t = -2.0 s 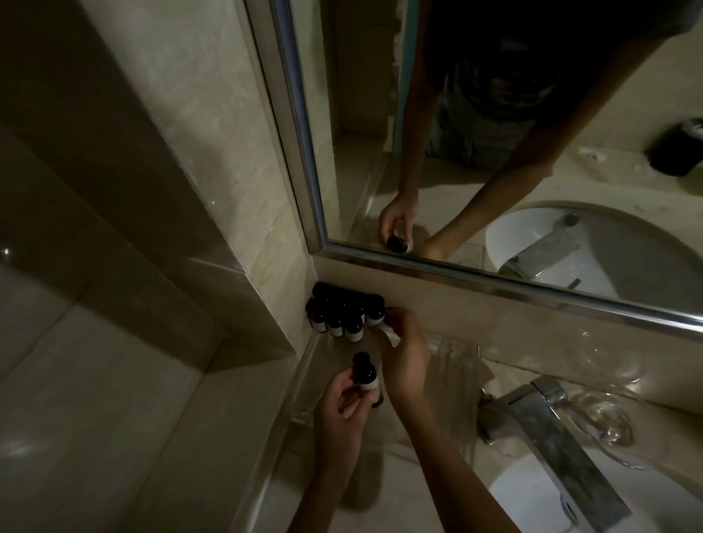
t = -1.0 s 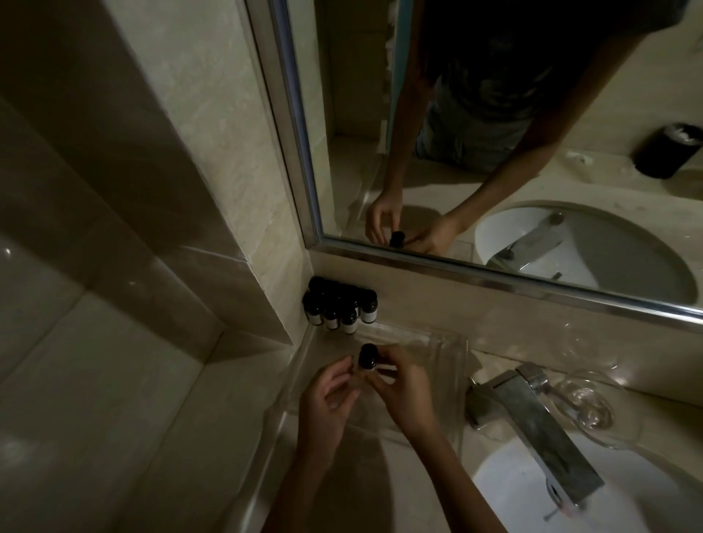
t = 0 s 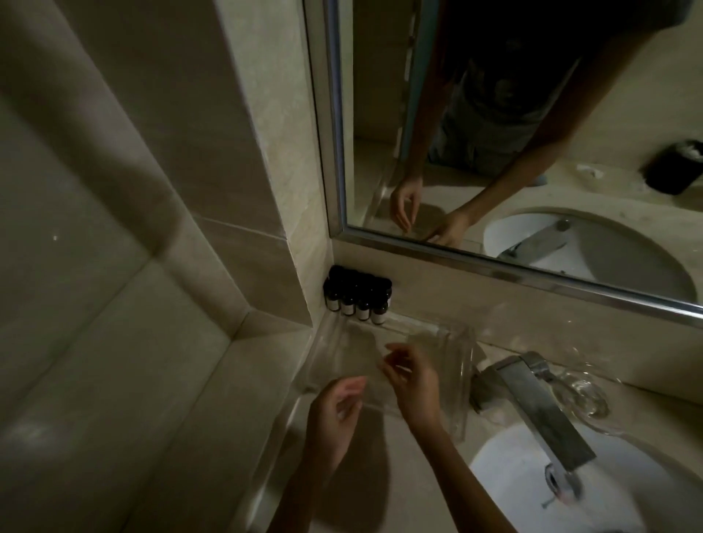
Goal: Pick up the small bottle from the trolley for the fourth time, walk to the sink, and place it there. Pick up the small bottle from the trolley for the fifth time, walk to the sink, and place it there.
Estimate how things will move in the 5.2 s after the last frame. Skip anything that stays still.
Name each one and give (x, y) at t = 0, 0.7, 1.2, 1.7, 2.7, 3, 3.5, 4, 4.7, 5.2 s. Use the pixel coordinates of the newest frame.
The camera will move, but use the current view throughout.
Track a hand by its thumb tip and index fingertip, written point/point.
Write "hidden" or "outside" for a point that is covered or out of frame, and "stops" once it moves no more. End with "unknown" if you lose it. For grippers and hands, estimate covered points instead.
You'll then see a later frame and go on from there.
left hand: (360, 403)/(365, 379) outside unknown
right hand: (380, 366)/(385, 351) outside unknown

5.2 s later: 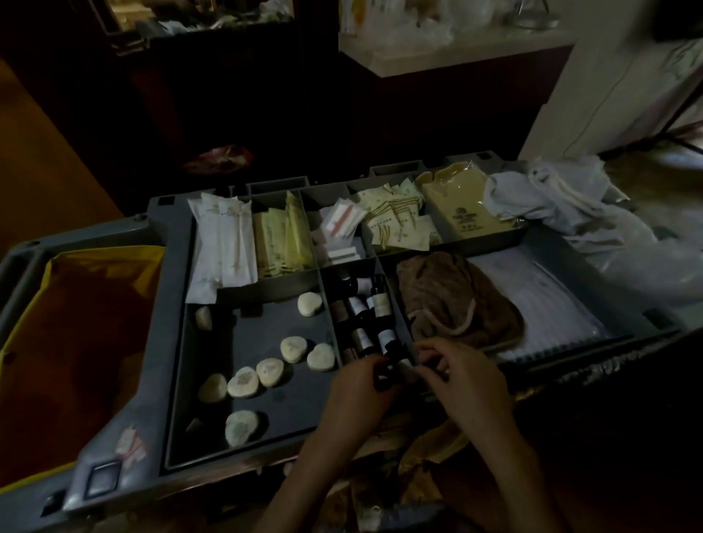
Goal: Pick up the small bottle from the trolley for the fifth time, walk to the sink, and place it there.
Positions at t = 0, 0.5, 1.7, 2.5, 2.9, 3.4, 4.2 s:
small dark bottle with white label: (387, 374) (393, 356) (318, 339) (311, 338) (326, 343) (449, 471) hidden
small dark bottle with white label: hidden hidden (358, 306) (354, 324) (372, 329) outside hidden
left hand: (400, 371)/(396, 364) (412, 355)/(409, 351) (340, 349)/(326, 335) (332, 352)/(307, 331) (345, 360)/(325, 330) (459, 521)/(462, 448) unknown
right hand: (414, 362)/(411, 343) (411, 333)/(408, 317) (357, 345)/(353, 288) (348, 332)/(344, 307) (369, 328)/(375, 318) (539, 510)/(524, 496) unknown

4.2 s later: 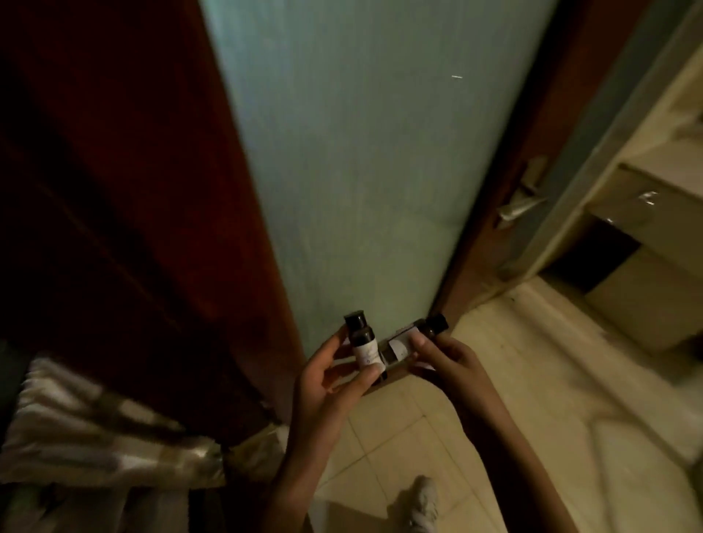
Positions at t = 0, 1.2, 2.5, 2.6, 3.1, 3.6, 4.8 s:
small dark bottle with white label: (366, 347) outside outside outside outside outside outside
small dark bottle with white label: (411, 340) outside outside outside outside outside (702, 108)
left hand: (384, 370)/(363, 330) outside outside outside outside outside (701, 109)/(701, 100)
right hand: (412, 335)/(396, 339) outside outside outside outside outside outside

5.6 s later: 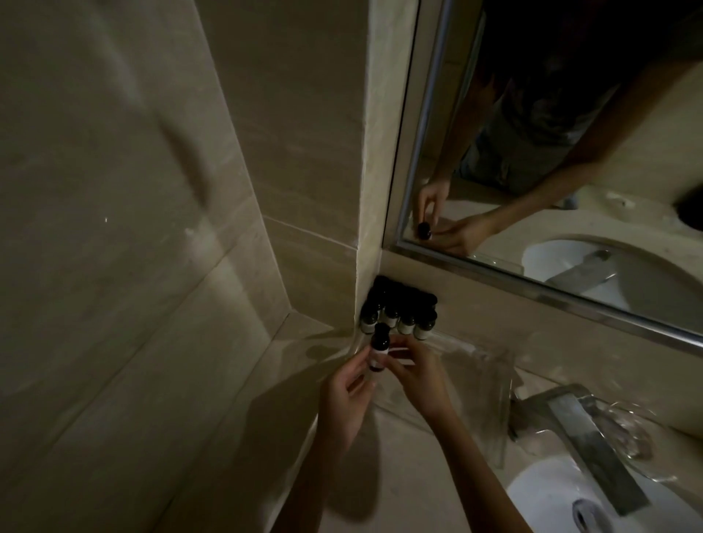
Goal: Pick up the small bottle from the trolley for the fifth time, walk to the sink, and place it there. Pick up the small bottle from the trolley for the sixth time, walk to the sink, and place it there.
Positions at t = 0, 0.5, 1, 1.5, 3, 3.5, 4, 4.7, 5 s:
small dark bottle with white label: (379, 347) (384, 324) (385, 327) (385, 327) hidden hidden hidden hidden hidden
left hand: (376, 381)/(370, 343) (376, 383)/(373, 349) (360, 401)/(355, 373) outside unknown
right hand: (376, 353)/(382, 342) (386, 335)/(393, 323) (391, 370)/(397, 361) outside unknown

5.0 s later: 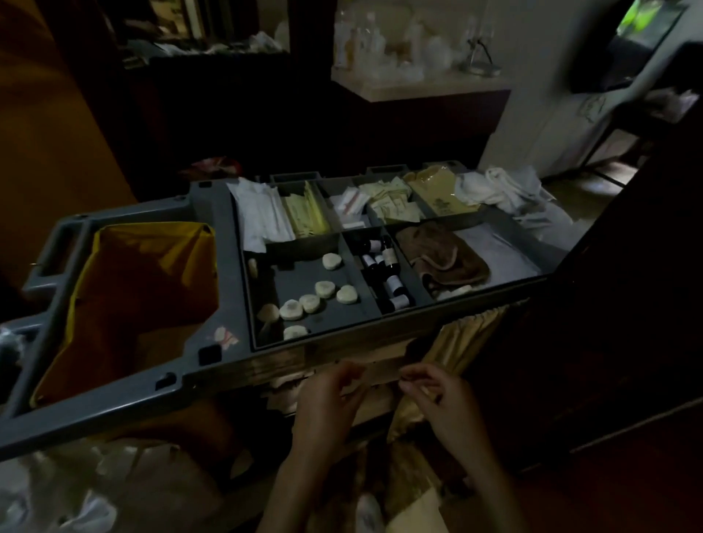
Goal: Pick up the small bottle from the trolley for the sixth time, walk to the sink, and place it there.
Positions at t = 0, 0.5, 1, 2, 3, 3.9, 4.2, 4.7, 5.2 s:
small amber bottle with white label: hidden hidden (371, 270) (371, 238) (337, 246) (359, 244) (376, 238) (440, 234) (565, 353)
small dark bottle with white label: hidden hidden hidden hidden (366, 248) (375, 238) (391, 241) (455, 243) (579, 380)
left hand: (369, 382)/(371, 370) (363, 295)/(363, 284) (361, 275)/(365, 260) (377, 244)/(375, 246) (341, 254)/(344, 254) (362, 251)/(366, 248) (380, 245)/(382, 240) (441, 243)/(446, 243) (559, 367)/(566, 363)
right hand: (401, 383)/(398, 374) (397, 283)/(390, 269) (388, 298)/(372, 283) (374, 231)/(368, 218) (366, 251)/(364, 236) (376, 230)/(368, 228) (392, 229)/(383, 230) (453, 234)/(456, 231) (591, 373)/(583, 372)

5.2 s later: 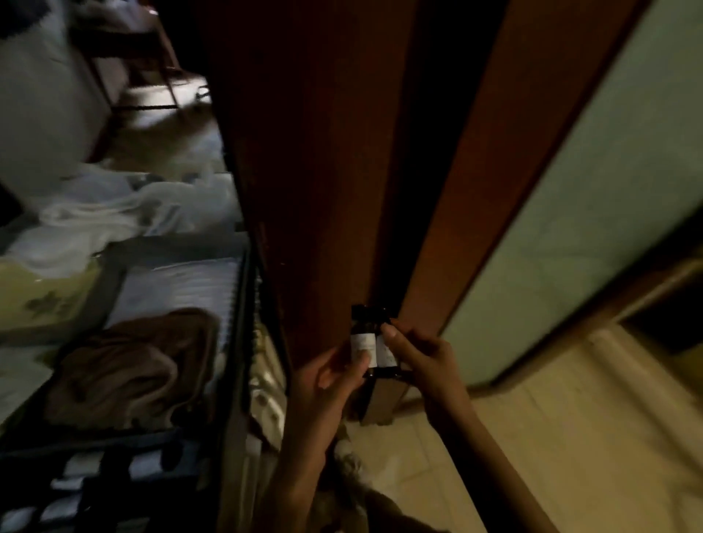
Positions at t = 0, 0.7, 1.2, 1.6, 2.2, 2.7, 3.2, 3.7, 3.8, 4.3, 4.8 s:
small amber bottle with white label: (362, 342) outside outside outside outside outside outside outside outside outside outside
small dark bottle with white label: (386, 344) outside outside outside outside outside outside outside outside outside outside
left hand: (374, 358)/(372, 348) outside outside outside outside outside outside outside outside outside outside
right hand: (387, 333)/(377, 332) outside outside outside outside outside outside outside outside outside outside

